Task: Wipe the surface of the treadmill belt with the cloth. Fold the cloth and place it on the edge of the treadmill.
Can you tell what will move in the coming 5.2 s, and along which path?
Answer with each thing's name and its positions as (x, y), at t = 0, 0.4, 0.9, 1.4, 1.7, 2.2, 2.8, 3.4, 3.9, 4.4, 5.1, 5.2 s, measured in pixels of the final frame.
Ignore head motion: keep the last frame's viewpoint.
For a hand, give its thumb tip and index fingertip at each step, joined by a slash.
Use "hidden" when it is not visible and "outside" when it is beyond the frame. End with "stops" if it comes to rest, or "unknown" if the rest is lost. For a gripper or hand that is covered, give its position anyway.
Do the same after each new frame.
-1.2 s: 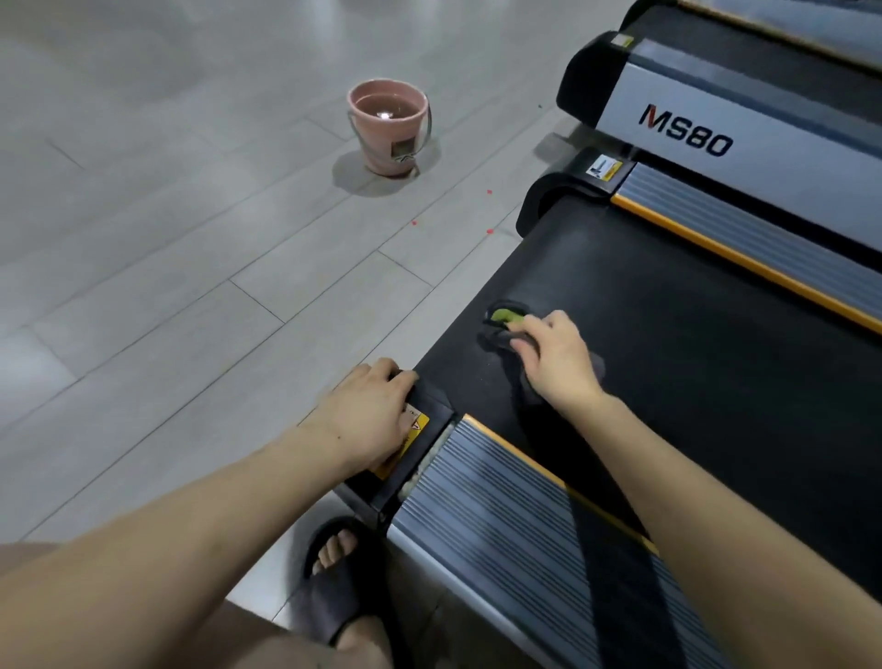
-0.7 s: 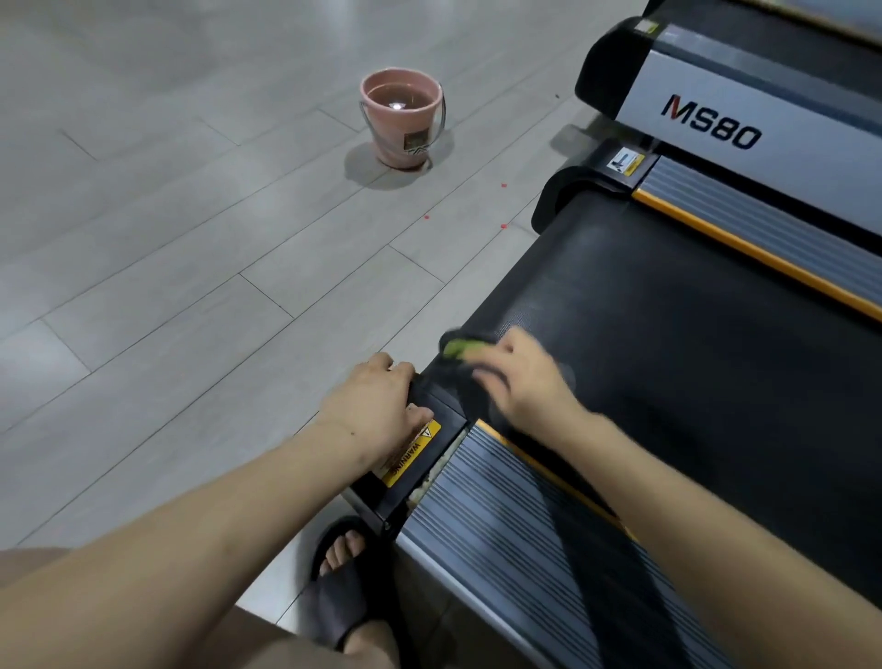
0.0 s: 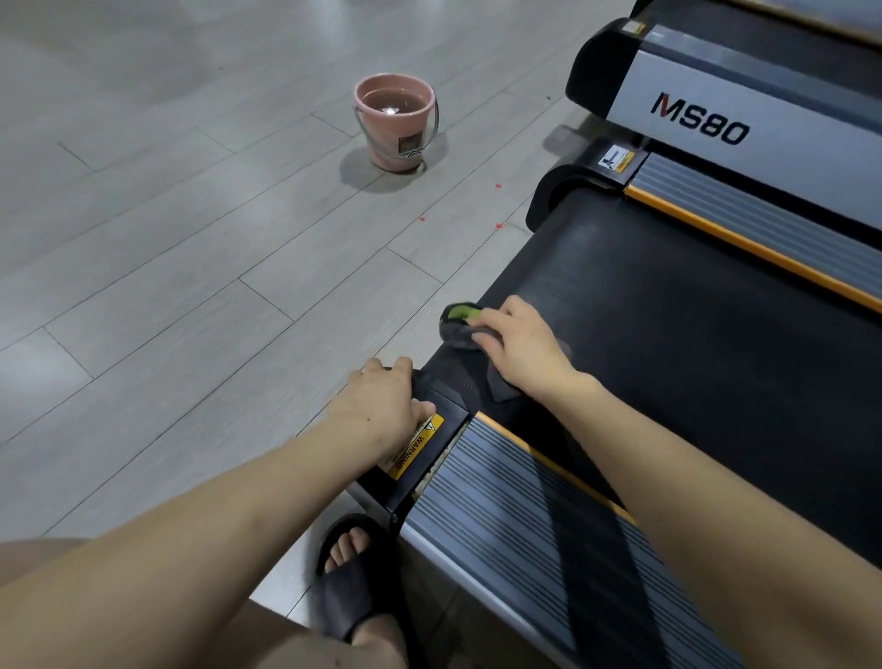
dark gray and green cloth: (471, 332) (520, 411) (555, 434) (630, 478) (658, 436) (653, 429) (652, 444) (747, 582) (728, 646) outside outside outside
left hand: (432, 402)/(406, 377) (438, 406)/(414, 380) (474, 416)/(444, 385) (540, 418)/(525, 389) (566, 449)/(555, 413) (554, 434)/(540, 403) (581, 444)/(568, 418) (676, 492)/(660, 475) (681, 615)/(660, 553) (660, 650)/(666, 605) (664, 641)/(664, 618) (655, 641)/(648, 622)
right hand: (477, 334)/(470, 321) (532, 426)/(523, 414) (566, 451)/(558, 436) (653, 499)/(643, 483) (672, 454)/(668, 439) (663, 448)/(661, 432) (671, 476)/(666, 452) (760, 602)/(781, 553) outside/(817, 628) outside outside outside

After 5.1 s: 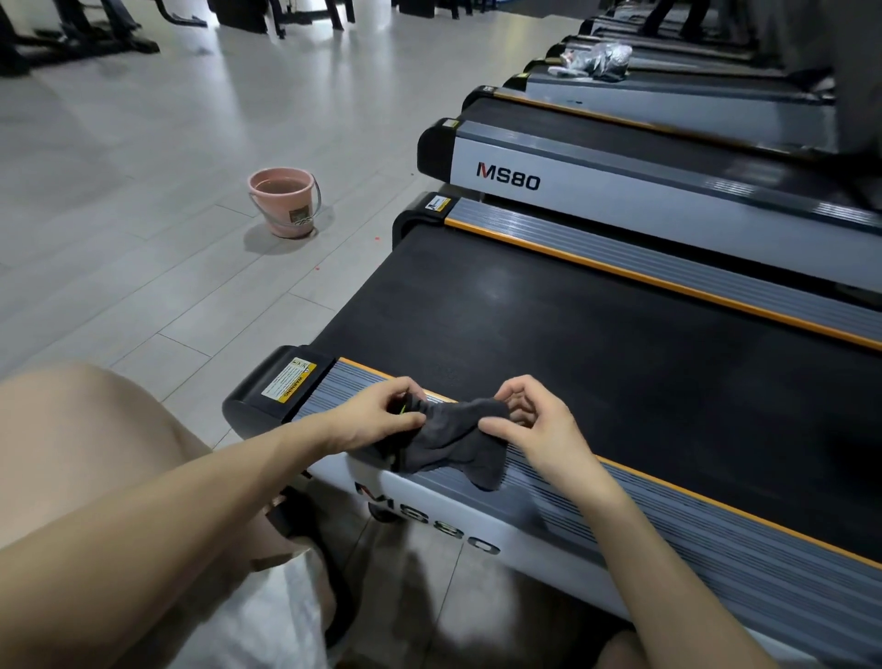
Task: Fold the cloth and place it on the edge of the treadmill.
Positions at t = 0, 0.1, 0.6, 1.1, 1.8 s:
dark gray and green cloth: (451, 437) (452, 433) (455, 427) (442, 403) (425, 433)
left hand: (426, 418)/(426, 406) (418, 415)/(412, 405) (412, 455)/(400, 433) (397, 379)/(392, 357) (390, 385)/(405, 362)
right hand: (484, 424)/(498, 404) (490, 406)/(503, 396) (486, 394)/(494, 373) (498, 393)/(508, 363) (475, 415)/(479, 400)

